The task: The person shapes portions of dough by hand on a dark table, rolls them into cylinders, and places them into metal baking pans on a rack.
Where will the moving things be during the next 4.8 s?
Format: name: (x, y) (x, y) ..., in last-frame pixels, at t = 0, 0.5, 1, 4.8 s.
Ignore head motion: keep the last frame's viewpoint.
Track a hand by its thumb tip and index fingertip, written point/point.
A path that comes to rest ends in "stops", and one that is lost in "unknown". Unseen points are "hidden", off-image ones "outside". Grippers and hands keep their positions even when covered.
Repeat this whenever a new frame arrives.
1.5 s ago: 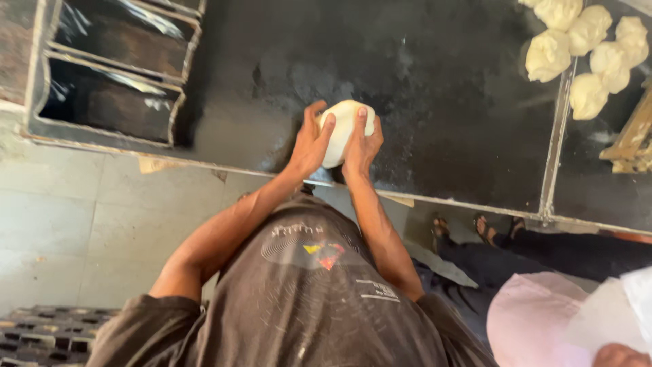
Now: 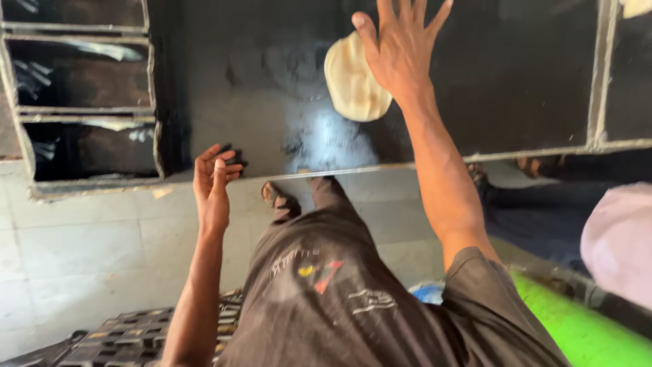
pale dough portion: (361, 76) (351, 81) (344, 85) (326, 73)
left hand: (220, 158)/(218, 145) (306, 41)/(291, 15) (365, 20)/outside (331, 97)/(327, 47)

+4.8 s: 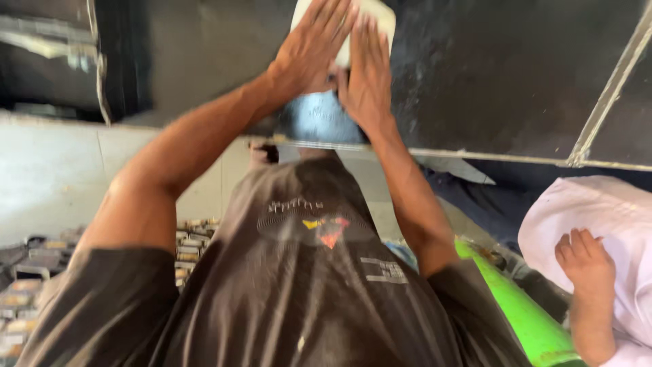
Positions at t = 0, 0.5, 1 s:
pale dough portion: (344, 33) (344, 63) (335, 45)
left hand: (342, 62)/(350, 1) (357, 7)/outside (329, 121)/(337, 41)
right hand: (331, 44)/(355, 14) (366, 6)/outside (322, 94)/(348, 46)

